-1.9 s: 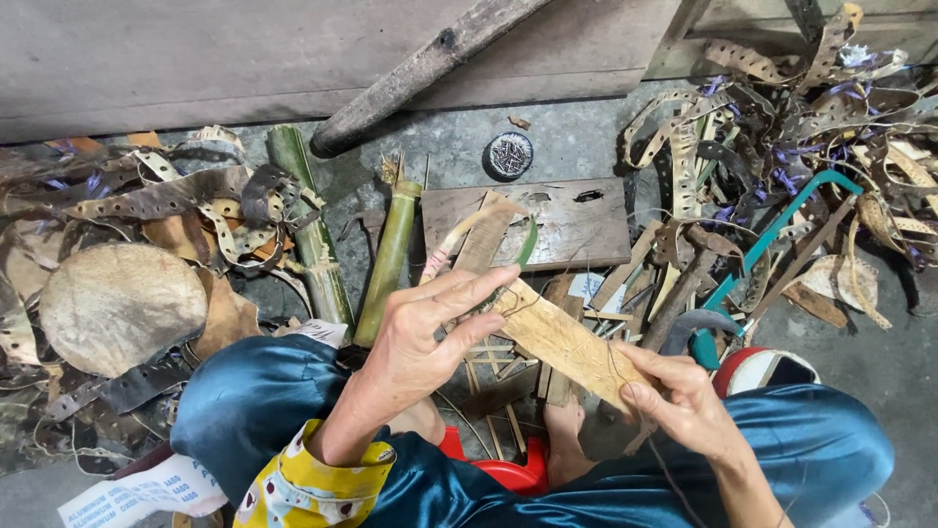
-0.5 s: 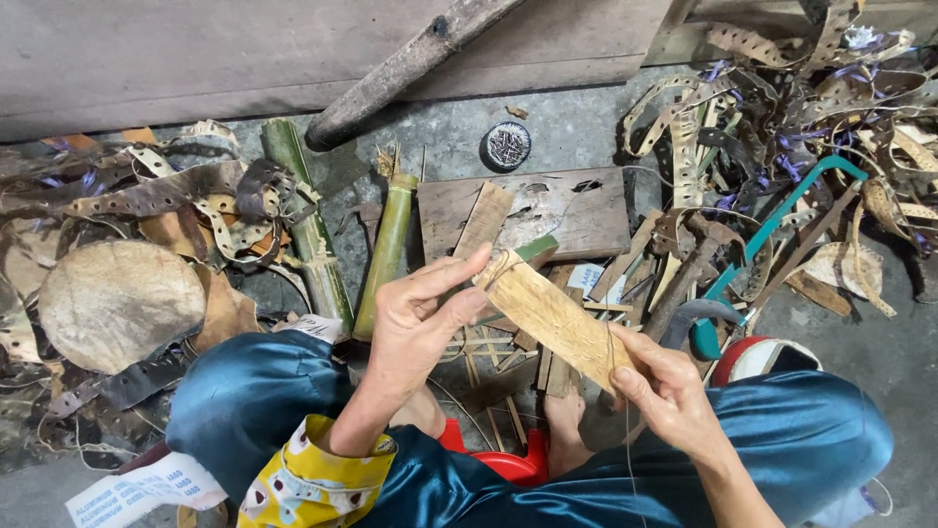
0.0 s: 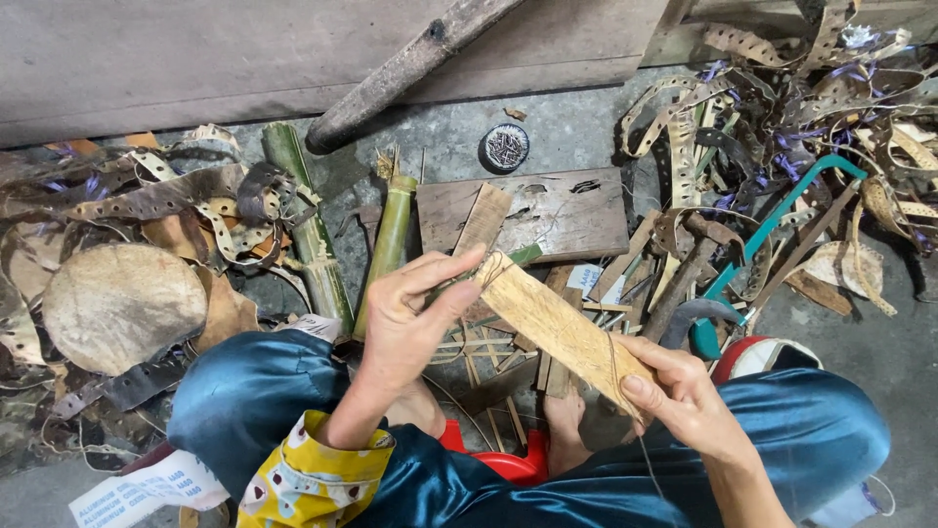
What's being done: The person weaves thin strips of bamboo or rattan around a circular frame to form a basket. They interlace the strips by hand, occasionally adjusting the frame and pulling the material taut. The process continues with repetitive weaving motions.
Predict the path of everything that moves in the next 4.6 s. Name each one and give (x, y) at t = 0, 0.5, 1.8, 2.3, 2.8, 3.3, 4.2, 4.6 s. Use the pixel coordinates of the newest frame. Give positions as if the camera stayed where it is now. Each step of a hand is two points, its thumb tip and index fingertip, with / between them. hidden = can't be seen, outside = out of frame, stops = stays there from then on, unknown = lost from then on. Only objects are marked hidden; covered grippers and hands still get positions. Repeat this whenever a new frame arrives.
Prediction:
round bamboo hoop: (481, 276) (489, 288) (466, 288) (472, 280) (476, 281) (519, 277) (554, 250) (541, 261)
flat wooden slat with wire binding: (564, 334) (552, 342) (524, 336) (530, 348) (517, 367) (558, 374) (576, 324) (578, 312)
thin dark wire: (633, 418) (620, 409) (586, 403) (593, 410) (557, 429) (590, 328) (678, 380) (673, 406)
left hand: (478, 286)/(480, 250) (476, 299)/(482, 284) (482, 301)/(486, 292) (493, 325)/(490, 297) (487, 317)/(487, 313) (559, 373)/(544, 360) (543, 337)/(503, 304) (589, 367)/(584, 336)
right hand: (622, 383)/(596, 337) (619, 379)/(601, 335) (565, 401)/(563, 356) (581, 402)/(587, 358) (549, 425)/(551, 378) (585, 399)/(575, 318) (607, 297)/(587, 295) (588, 313)/(570, 310)

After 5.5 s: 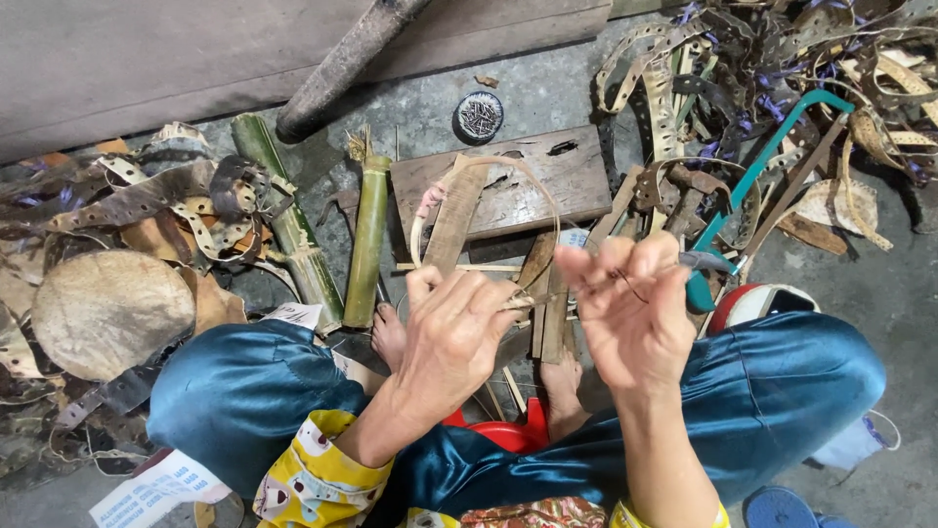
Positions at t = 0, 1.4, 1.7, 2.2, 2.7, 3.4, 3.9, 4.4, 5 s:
round bamboo hoop: (487, 226) (512, 261) (518, 262) (518, 269) (514, 271) (511, 265) (505, 273) (446, 226) (474, 241)
flat wooden slat with wire binding: (513, 305) (553, 339) (554, 339) (549, 340) (541, 333) (548, 342) (532, 336) (480, 293) (501, 321)
thin dark wire: (627, 285) (582, 309) (582, 310) (578, 314) (569, 307) hidden hidden hidden hidden
left hand: (516, 306)/(515, 293) (537, 334)/(539, 324) (536, 330)/(541, 322) (543, 344)/(546, 329) (549, 345)/(538, 312) (527, 312)/(531, 296) (531, 337)/(532, 317) (488, 302)/(494, 281) (507, 312)/(498, 288)
right hand: (689, 270)/(645, 273) (685, 242)/(652, 281) (684, 238)/(653, 277) (635, 232)/(625, 269) (625, 230)/(612, 266) (624, 218)/(615, 256) (623, 220)/(621, 260) (533, 294)/(502, 264) (526, 312)/(502, 280)

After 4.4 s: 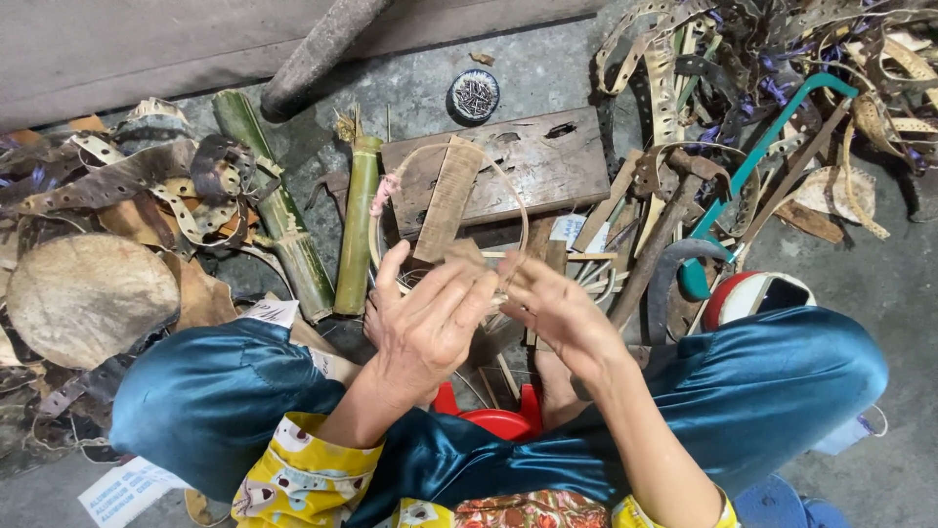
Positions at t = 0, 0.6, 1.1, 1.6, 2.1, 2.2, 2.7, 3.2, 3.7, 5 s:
round bamboo hoop: (448, 214) (479, 232) (484, 225) (473, 206) (495, 205) (477, 198) (492, 224) (468, 220) (471, 217) (527, 264)
flat wooden slat with wire binding: (484, 286) (507, 316) (517, 307) (499, 292) (510, 303) (502, 292) (522, 306) (498, 306) (508, 301) (566, 404)
thin dark wire: hidden hidden (542, 285) (545, 284) (548, 282) (548, 283) (546, 284) (540, 279) (537, 273) (522, 309)
left hand: (492, 295)/(498, 274) (513, 306)/(504, 281) (518, 297)/(514, 269) (508, 291)/(502, 267) (521, 298)/(510, 296) (514, 291)/(502, 280) (527, 313)/(515, 285) (492, 293)/(492, 282) (502, 294)/(498, 282) (515, 342)/(539, 312)
right hand: (537, 286)/(504, 253) (530, 305)/(507, 272) (534, 288)/(516, 253) (526, 310)/(516, 233) (530, 310)/(539, 281) (529, 319)/(530, 242) (547, 305)/(532, 263) (541, 282)/(534, 267) (537, 261)/(535, 271) (518, 289)/(512, 282)

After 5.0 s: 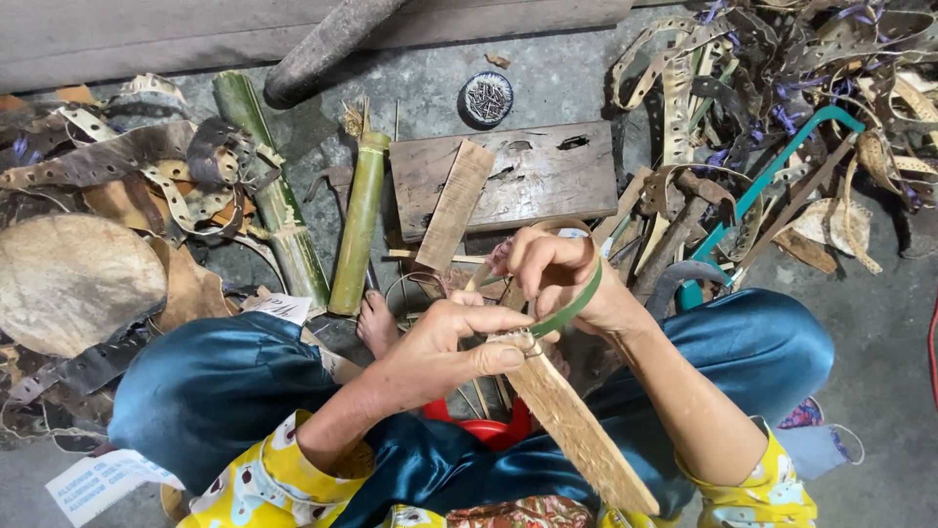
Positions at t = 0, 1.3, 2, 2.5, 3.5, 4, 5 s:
round bamboo hoop: (542, 279) (476, 228) (495, 232) (482, 235) (475, 231) (450, 218) (446, 202)
flat wooden slat with wire binding: (575, 425) (500, 317) (518, 315) (476, 309) (412, 299) (393, 304) (384, 271)
thin dark wire: (536, 326) (520, 241) (543, 262) hidden hidden hidden hidden
left hand: (526, 359)/(549, 328) (499, 305)/(489, 304) (531, 314)/(537, 263) (522, 306)/(524, 297) (497, 300)/(504, 295) (474, 283)/(480, 277) (468, 258)/(475, 243)
right hand: (535, 306)/(526, 297) (524, 242)/(511, 292) (586, 234)/(556, 276) (539, 222)/(513, 244) (473, 274)/(465, 242) (523, 249)/(487, 252) outside

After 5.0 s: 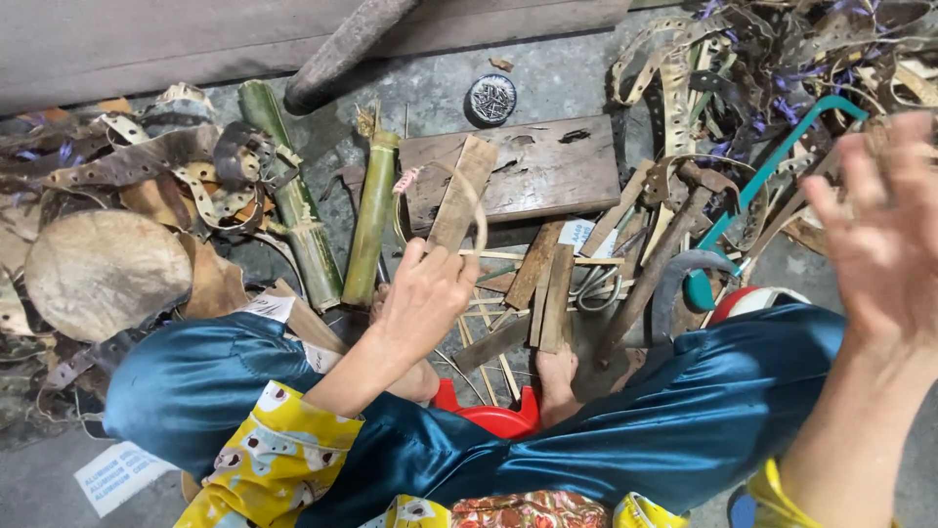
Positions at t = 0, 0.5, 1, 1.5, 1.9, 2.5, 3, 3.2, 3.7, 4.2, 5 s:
round bamboo hoop: (441, 213) (450, 202) (451, 200) (503, 199) (511, 203) (515, 204) (482, 217) (490, 218) (482, 209) (475, 191) (525, 209)
flat wooden slat with wire binding: (384, 280) (379, 263) (387, 268) (435, 242) (450, 258) (479, 288) (503, 313) (510, 314) (508, 307) (504, 280) hidden
thin dark wire: hidden hidden hidden (738, 155) (737, 165) hidden hidden hidden (578, 259) (579, 225) (555, 234)
left hand: (464, 266)/(470, 252) (453, 269)/(462, 258) (469, 264)/(478, 252) (493, 256)/(530, 243) (511, 266)/(540, 260) (520, 267)/(549, 264) (506, 259)/(521, 245) (505, 259)/(520, 241) (507, 273)/(520, 246) (499, 271)/(515, 254) (535, 297)/(562, 274)
right hand: (934, 202)/(923, 134) (545, 245)/(538, 166) (579, 180)/(591, 217) (816, 73)/(846, 129) (774, 102)/(790, 140) outside (874, 15)/(846, 17) (819, 59)/outside (572, 257)/(567, 261) (587, 220)/(584, 241) (570, 229)/(536, 212)

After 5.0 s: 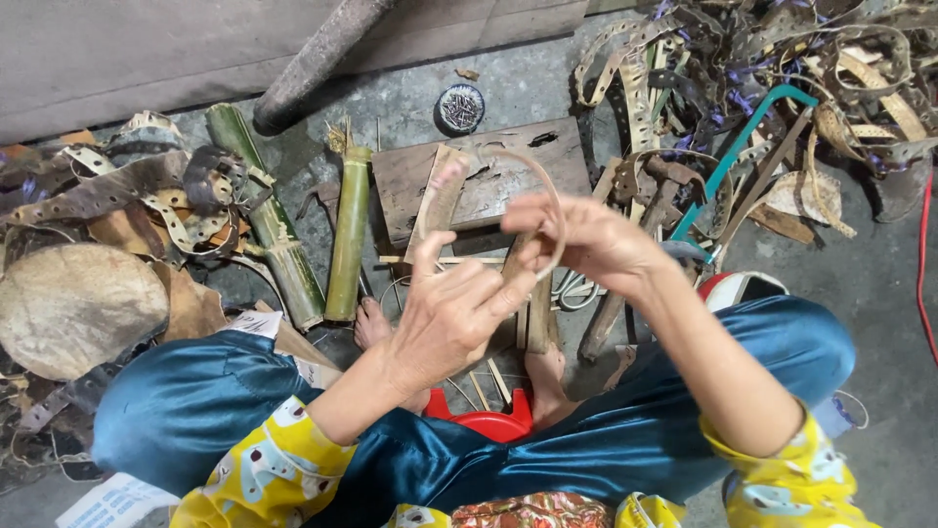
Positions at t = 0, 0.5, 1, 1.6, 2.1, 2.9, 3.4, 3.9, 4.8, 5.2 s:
round bamboo hoop: (495, 211) (477, 220) (478, 220) (459, 217) (441, 191) (444, 189) (454, 199) (407, 194) (466, 243) (479, 214)
flat wooden slat with wire binding: hidden hidden hidden hidden (479, 272) (385, 256) (388, 262) (445, 281) (487, 308) (494, 290)
thin dark wire: (529, 234) (517, 240) (525, 249) (599, 237) hidden hidden hidden hidden hidden hidden
left hand: (512, 297)/(536, 273) (500, 295)/(517, 269) (495, 296)/(511, 277) (457, 281)/(490, 262) (445, 250)/(476, 237) (462, 251)/(473, 244) (466, 262)/(477, 251) (437, 240)/(443, 222) (482, 278)/(486, 242) (488, 287)/(486, 259)
right hand: (543, 228)/(509, 214) (510, 235)/(511, 230) (532, 232)/(514, 236) (723, 214)/(679, 252) (912, 157)/(911, 203) (601, 253)/(589, 237) (598, 138)/(555, 143) unknown

